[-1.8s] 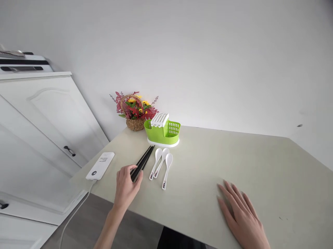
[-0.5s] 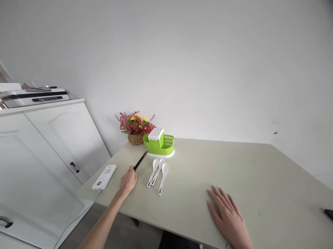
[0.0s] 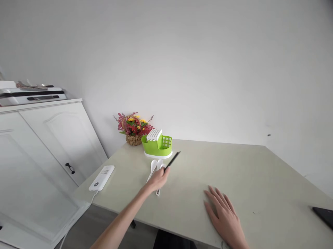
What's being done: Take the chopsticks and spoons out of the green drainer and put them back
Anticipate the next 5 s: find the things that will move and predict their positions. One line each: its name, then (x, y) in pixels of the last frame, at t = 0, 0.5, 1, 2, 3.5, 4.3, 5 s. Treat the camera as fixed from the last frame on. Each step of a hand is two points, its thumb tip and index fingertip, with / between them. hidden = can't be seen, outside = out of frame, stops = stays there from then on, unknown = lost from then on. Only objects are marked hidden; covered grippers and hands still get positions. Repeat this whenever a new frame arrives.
pair of black chopsticks: (168, 167) (187, 178) (191, 178) (187, 186) stops
pair of black chopsticks: (169, 167) (190, 179) (195, 179) (197, 191) stops
pair of black chopsticks: (168, 167) (188, 178) (193, 178) (189, 190) stops
white soup spoon: (159, 190) (159, 190) (159, 190) (162, 174) (220, 187) (224, 191) (222, 201)
white soup spoon: (159, 165) (159, 165) (159, 165) (159, 168) (215, 182) (219, 186) (217, 193)
white soup spoon: (152, 169) (152, 169) (152, 169) (155, 168) (212, 184) (215, 184) (209, 194)
left hand: (168, 169)/(167, 175) (185, 197)/(188, 182) (190, 192)/(193, 183) (160, 175)/(151, 169) (210, 194)/(214, 188) (218, 201)/(214, 193) (161, 142)/(157, 133)
right hand: (206, 204)/(205, 192) (207, 203)/(206, 191) (207, 203)/(206, 191) (207, 204)/(206, 191) (218, 197)/(228, 183) (229, 203)/(233, 185) (241, 210)/(241, 193)

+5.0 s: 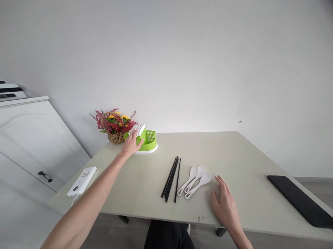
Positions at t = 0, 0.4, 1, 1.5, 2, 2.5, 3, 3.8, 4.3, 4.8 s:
green utensil drainer: (142, 140) (166, 141) (190, 145) stops
pair of black chopsticks: (169, 177) (169, 177) (169, 177) (170, 178) (171, 178) (167, 174) (148, 174) (157, 167) (160, 170) (161, 170)
left hand: (143, 139)/(139, 130) (171, 140)/(169, 130) (182, 142)/(182, 137) (170, 185)/(166, 184) (166, 183)/(165, 185) (162, 181)/(161, 183) (147, 181)/(146, 183) (152, 178)/(155, 183) (155, 181)/(160, 186) (155, 183)/(161, 185)
right hand: (215, 190)/(215, 176) (213, 190)/(214, 177) (214, 190)/(215, 177) (214, 190)/(214, 179) (214, 191)/(214, 179) (213, 192)/(214, 180) (214, 193)/(215, 181) (144, 159)/(149, 160) (147, 160)/(154, 166) (150, 156)/(158, 163)

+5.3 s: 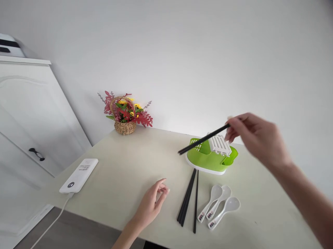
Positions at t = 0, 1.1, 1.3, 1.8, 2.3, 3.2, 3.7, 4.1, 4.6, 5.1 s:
pair of black chopsticks: (196, 201) (196, 201) (196, 201) (196, 201) (193, 200) (198, 200) (198, 202) (198, 196) (181, 179) (176, 182)
left hand: (167, 192)/(169, 182) (169, 187)/(171, 189) (171, 189)/(172, 191) (171, 192)/(173, 195) (170, 193)/(173, 198) (170, 194)/(172, 198) (170, 195)/(173, 198) (170, 195)/(173, 199) (166, 192)/(172, 191) (171, 198)/(175, 200)
right hand: (229, 122)/(227, 128) (214, 123)/(213, 121) (208, 160)/(205, 162) (205, 184)/(198, 188) (199, 185)/(200, 191) (203, 183)/(204, 188) (205, 188)/(203, 191) (207, 179)/(209, 186) (195, 167)/(195, 175) (181, 176)/(188, 178)

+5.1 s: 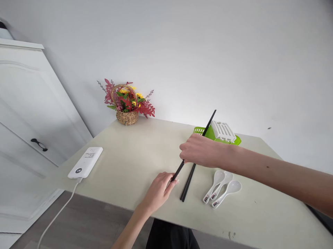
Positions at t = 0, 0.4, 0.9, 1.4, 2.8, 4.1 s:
pair of black chopsticks: (182, 165) (181, 166) (181, 171) (191, 164) (209, 124) (209, 124)
pair of black chopsticks: (189, 179) (189, 179) (189, 179) (189, 179) (189, 179) (186, 168)
left hand: (176, 180)/(180, 182) (176, 180)/(181, 182) (176, 181)/(181, 184) (177, 182)/(180, 187) (176, 179)/(177, 188) (177, 180)/(179, 191)
right hand: (186, 159)/(193, 161) (181, 159)/(189, 160) (181, 161)/(190, 168) (200, 149)/(208, 157) (203, 133)/(200, 133) (194, 160)/(195, 164)

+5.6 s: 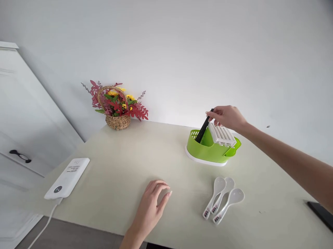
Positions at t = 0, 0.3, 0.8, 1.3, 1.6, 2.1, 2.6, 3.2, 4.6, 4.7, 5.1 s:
white soup spoon: (229, 203) (229, 203) (229, 203) (226, 200) (228, 207) (235, 169) (211, 147) (207, 142) stops
white soup spoon: (223, 194) (223, 194) (223, 194) (223, 194) (223, 194) (223, 194) (223, 194) (223, 194) (222, 194) (229, 191) (259, 152)
left hand: (169, 193)/(171, 192) (168, 192)/(172, 193) (169, 192)/(170, 193) (170, 191)/(170, 195) (170, 192)/(170, 197) (169, 193)/(170, 198) (169, 194)/(170, 199) (169, 193)/(171, 198) stops
right hand: (206, 113)/(211, 120) (209, 111)/(212, 109) (240, 175)/(236, 177) (251, 200)/(229, 194) (242, 201)/(241, 208) (250, 183)/(242, 186) (211, 146)/(212, 138) (206, 141)/(207, 137) (229, 180)/(231, 187) (239, 179)/(242, 186) (286, 147)/(282, 150)

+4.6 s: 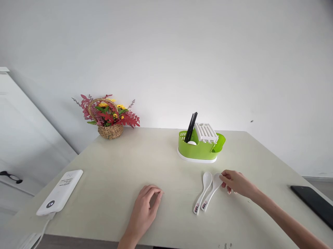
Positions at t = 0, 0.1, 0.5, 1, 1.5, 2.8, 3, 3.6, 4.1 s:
white soup spoon: (212, 191) (219, 187) (229, 146) (189, 132) (184, 141) stops
white soup spoon: (203, 192) (203, 192) (203, 192) (203, 192) (203, 192) (189, 194) (188, 185) (159, 149) (168, 137)
right hand: (219, 177)/(222, 183) (228, 175)/(231, 181) (250, 138)/(250, 142) (195, 129)/(195, 131) (188, 140)/(188, 143) (208, 189)/(202, 194) (202, 191)/(205, 198) (153, 162)/(146, 160) (156, 141)/(155, 138)

